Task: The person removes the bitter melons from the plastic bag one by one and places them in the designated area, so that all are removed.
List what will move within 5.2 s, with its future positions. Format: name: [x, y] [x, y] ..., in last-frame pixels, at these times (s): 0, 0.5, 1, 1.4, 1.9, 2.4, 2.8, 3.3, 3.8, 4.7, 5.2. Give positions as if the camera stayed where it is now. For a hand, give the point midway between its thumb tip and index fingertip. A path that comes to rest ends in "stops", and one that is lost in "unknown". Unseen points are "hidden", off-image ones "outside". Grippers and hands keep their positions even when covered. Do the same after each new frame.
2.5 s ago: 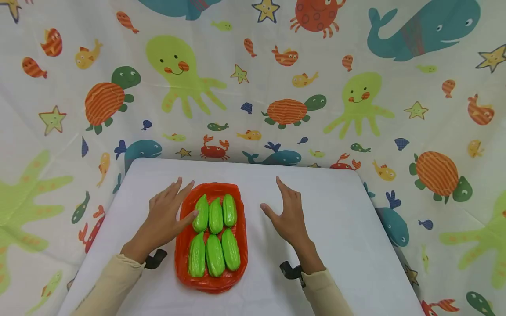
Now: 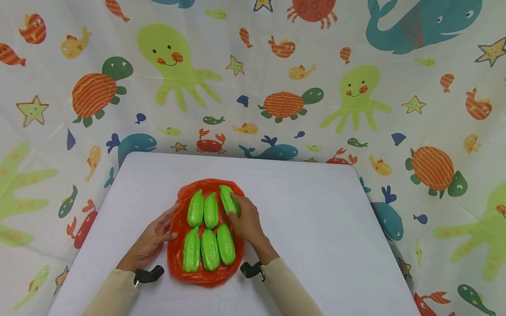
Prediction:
green bitter melon: [229, 200] [247, 193] [259, 198] stops
right hand: [225, 202] [243, 197] [254, 201] [256, 202] [255, 202] [257, 203] [257, 203] [240, 214] [225, 231] [218, 240] [222, 233]

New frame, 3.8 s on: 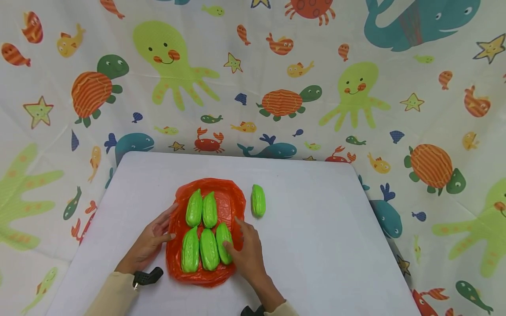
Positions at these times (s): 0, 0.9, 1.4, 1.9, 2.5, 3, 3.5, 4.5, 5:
green bitter melon: [224, 243] [224, 242] [227, 237] [235, 228] [249, 211] [263, 199] [273, 195] [280, 199] [280, 198]
right hand: [224, 230] [217, 239] [221, 232] [229, 222] [244, 207] [257, 194] [269, 190] [277, 193] [278, 192]

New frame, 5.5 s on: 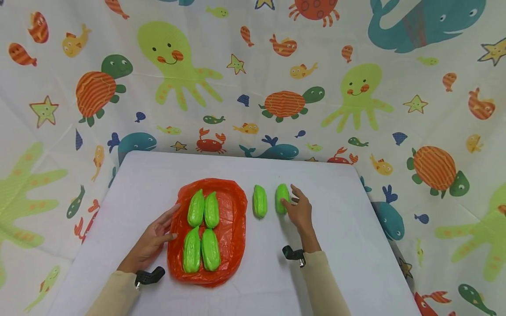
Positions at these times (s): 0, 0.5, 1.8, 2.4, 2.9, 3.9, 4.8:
green bitter melon: [210, 249] [210, 249] [210, 249] [210, 249] [210, 248] [215, 242] [241, 216]
right hand: [282, 192] [279, 192] [223, 226] [205, 242] [200, 248] [208, 241] [236, 216]

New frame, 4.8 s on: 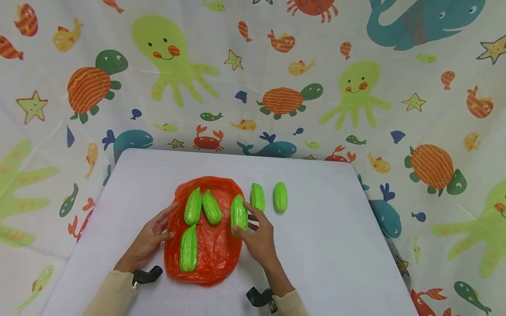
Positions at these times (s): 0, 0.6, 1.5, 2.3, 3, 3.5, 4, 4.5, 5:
green bitter melon: [239, 215] [263, 204] [289, 196] [309, 194] [307, 194] [305, 196] stops
right hand: [233, 215] [257, 204] [283, 197] [304, 192] [303, 193] [302, 194] [301, 195] [301, 189] [287, 184]

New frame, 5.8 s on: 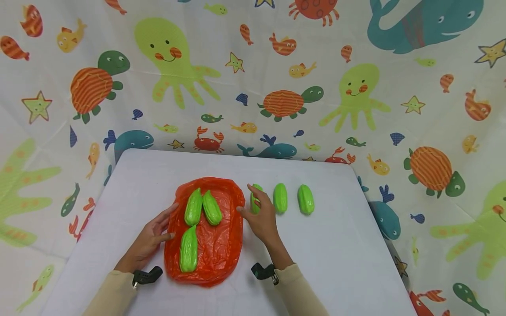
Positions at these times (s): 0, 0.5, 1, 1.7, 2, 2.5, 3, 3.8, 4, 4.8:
green bitter melon: [211, 208] [211, 208] [211, 208] [211, 207] [213, 207] [222, 202] [233, 198] [252, 194] [257, 195] [287, 193]
right hand: [238, 196] [219, 202] [209, 206] [204, 206] [206, 207] [216, 202] [228, 198] [248, 194] [254, 193] [284, 193]

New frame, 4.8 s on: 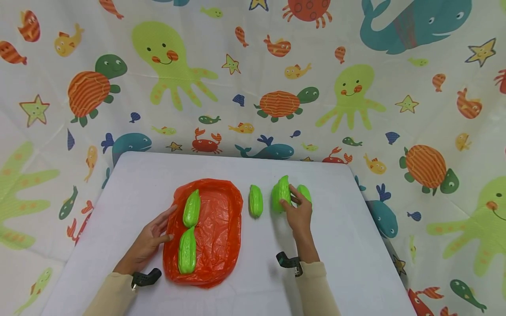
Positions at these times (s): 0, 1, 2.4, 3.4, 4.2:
green bitter melon: [284, 193] [311, 192] [325, 196] stops
right hand: [281, 193] [310, 191] [326, 195] [326, 191] [292, 187]

